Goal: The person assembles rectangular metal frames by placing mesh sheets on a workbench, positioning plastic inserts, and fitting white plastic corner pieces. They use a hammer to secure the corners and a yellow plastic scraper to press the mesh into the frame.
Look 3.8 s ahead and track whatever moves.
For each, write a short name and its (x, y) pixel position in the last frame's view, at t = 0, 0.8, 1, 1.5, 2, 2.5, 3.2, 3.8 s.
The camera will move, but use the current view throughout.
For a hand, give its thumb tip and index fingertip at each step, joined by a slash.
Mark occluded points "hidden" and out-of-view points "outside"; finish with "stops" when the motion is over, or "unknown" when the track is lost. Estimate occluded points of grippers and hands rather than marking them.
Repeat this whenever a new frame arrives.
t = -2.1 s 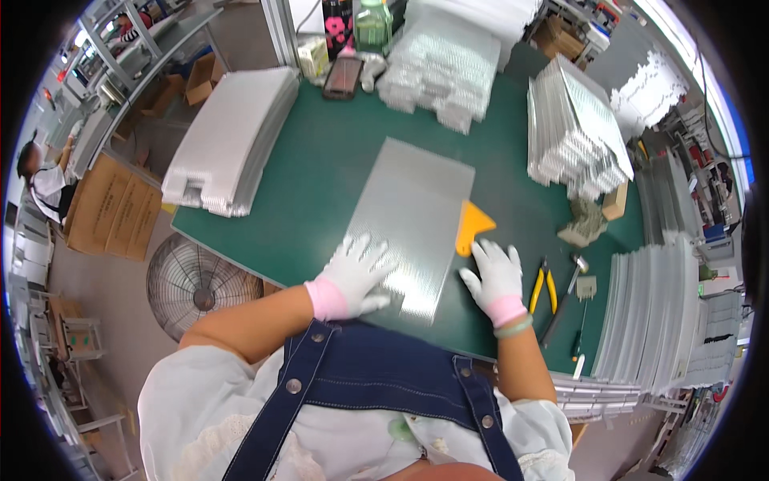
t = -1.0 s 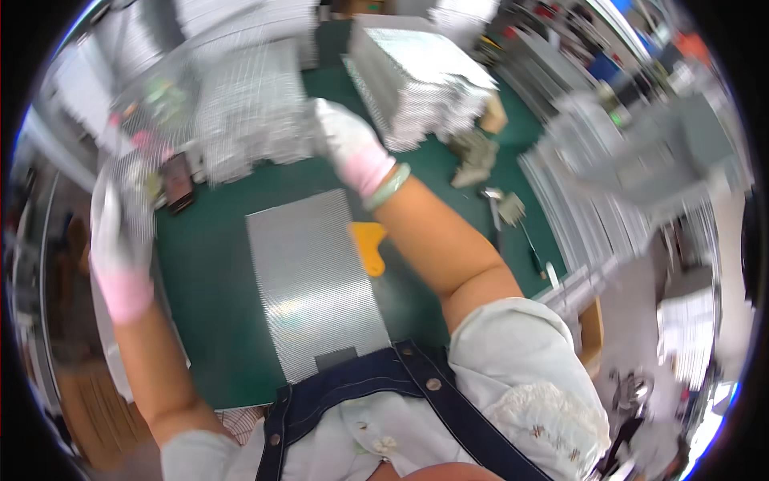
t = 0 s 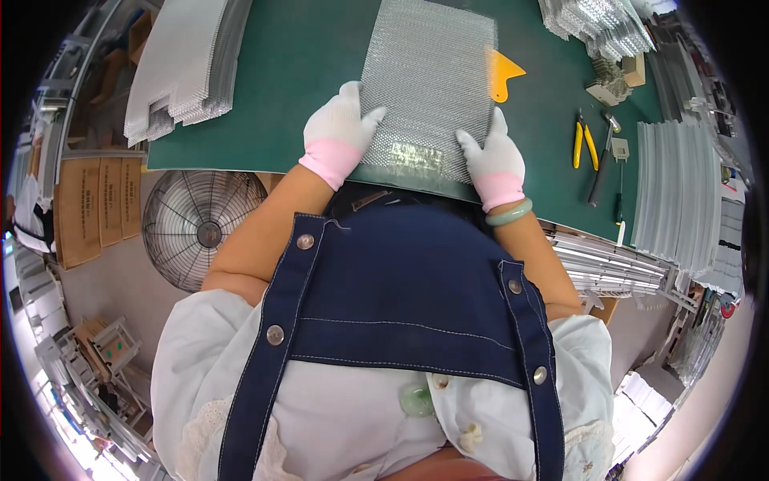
notched metal mesh sheet: (427, 91) (422, 82) (412, 77) stops
left hand: (384, 109)/(353, 85) (377, 112)/(348, 87) (370, 105)/(367, 74) (369, 105)/(375, 76) (365, 131)/(370, 88) (367, 136)/(370, 94) (364, 132)/(366, 94) (361, 138)/(362, 98)
right hand: (459, 132)/(502, 111) (457, 128)/(493, 106) (452, 121)/(490, 98) (440, 151)/(456, 102) (615, 20)/(618, 24) unknown

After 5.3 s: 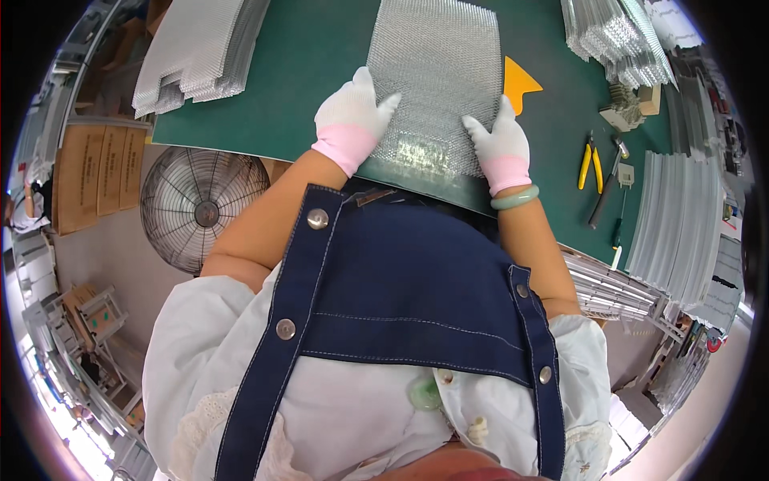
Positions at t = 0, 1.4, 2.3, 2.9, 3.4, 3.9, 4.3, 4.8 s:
notched silver mesh sheet: (433, 87) (429, 84) (441, 95) (453, 128) (436, 149) (429, 175) stops
gray plastic insert: (626, 174) (626, 174) (626, 174) (659, 176) (426, 206) (424, 199) (423, 197) (425, 188)
left hand: (398, 98)/(361, 74) (384, 107)/(353, 91) (380, 149)/(393, 104) (385, 159)/(379, 131) (391, 174)/(396, 176) (402, 196)/(406, 200) (402, 194)/(407, 203) (390, 215)/(378, 214)
right hand: (467, 119)/(507, 99) (453, 134)/(490, 127) (577, 146)/(584, 141) (657, 181)/(659, 177) (443, 212)/(434, 202) (440, 203)/(431, 198) (467, 197)/(441, 191) (459, 209)/(435, 215)

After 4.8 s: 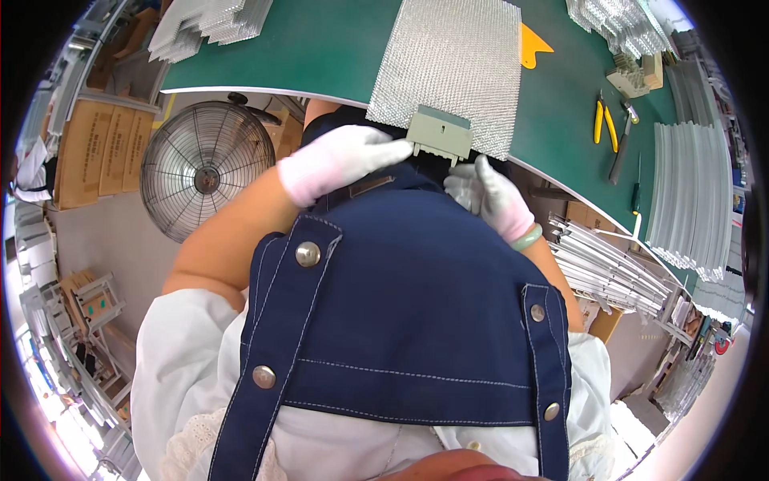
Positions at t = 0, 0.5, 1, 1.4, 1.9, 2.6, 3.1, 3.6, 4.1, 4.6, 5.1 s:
notched silver mesh sheet: (449, 66) (449, 66) (449, 66) (449, 66) (449, 66) (449, 66) (449, 66) (449, 66) (449, 66) (484, 39) (497, 73)
yellow plastic scraper: (532, 44) (532, 44) (532, 44) (532, 44) (532, 44) (532, 44) (532, 44) (532, 44) (568, 55) (587, 87) (587, 87)
gray plastic insert: (440, 133) (447, 123) (463, 156) (465, 149) (466, 148) (463, 158) (461, 157) (465, 148) (465, 148) (483, 120) (500, 153)
left hand: (404, 146)/(390, 154) (449, 100)/(473, 68) (462, 121)/(479, 89) (465, 116)/(480, 82) (482, 127)/(482, 79) (473, 129)/(484, 92) (472, 127)/(482, 92) (464, 124)/(478, 89) (465, 105)/(482, 74) outside/(421, 1) (486, 116)/(502, 78)
right hand: (477, 152)/(449, 167) (444, 127)/(420, 141) (465, 158)/(442, 167) (468, 150)/(446, 157) (474, 144)/(459, 144) (468, 158)/(457, 154) (464, 163)/(455, 159) (505, 159)/(499, 173) (554, 62)/(558, 53) (516, 57)/(531, 55) (491, 161)/(469, 174)

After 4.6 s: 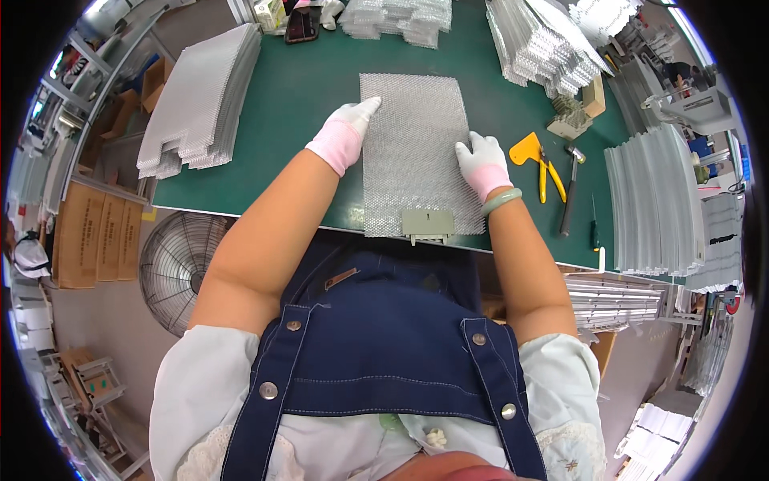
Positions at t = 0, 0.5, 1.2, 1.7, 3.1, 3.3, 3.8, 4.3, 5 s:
notched silver mesh sheet: (417, 152) (435, 177) (434, 186) (435, 167) stops
gray plastic insert: (428, 224) (445, 250) (453, 267) (396, 259) stops
bendable metal frame strip: hidden hidden hidden hidden (489, 276) (451, 307) (430, 268) (415, 285) (394, 283)
left hand: (379, 103)/(366, 105) (435, 211)/(445, 170) (435, 230)/(448, 187) (409, 249)/(442, 210) (390, 201)/(397, 163) (382, 215)/(386, 185) (388, 203)/(370, 187) (372, 244)/(369, 248) (349, 243)/(343, 248)
right hand: (458, 141)/(473, 132) (443, 254)/(428, 267) (451, 250)/(437, 249) (541, 298)/(540, 303) (577, 299)/(587, 284) (574, 307)/(605, 289) (491, 223)/(498, 211) (476, 258)/(490, 244) (457, 269)/(452, 273)

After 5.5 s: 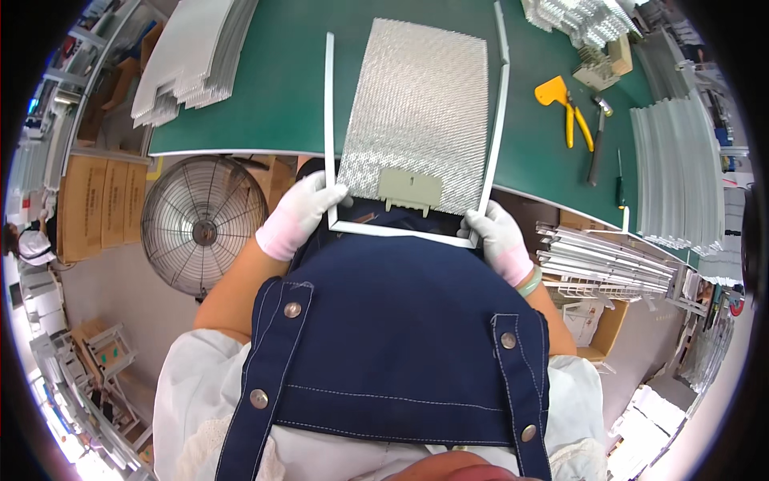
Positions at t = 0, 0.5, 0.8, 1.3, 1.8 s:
bendable metal frame strip: (402, 233) (418, 221) (413, 229) stops
left hand: (344, 188)/(349, 191) (358, 184)/(361, 182) (351, 193)/(357, 193) (349, 187)/(354, 182) (349, 189)/(362, 176)
right hand: (469, 211)/(464, 211) (486, 193)/(481, 197) (478, 199)/(472, 198) (479, 196)/(469, 193) (476, 199)/(463, 189)

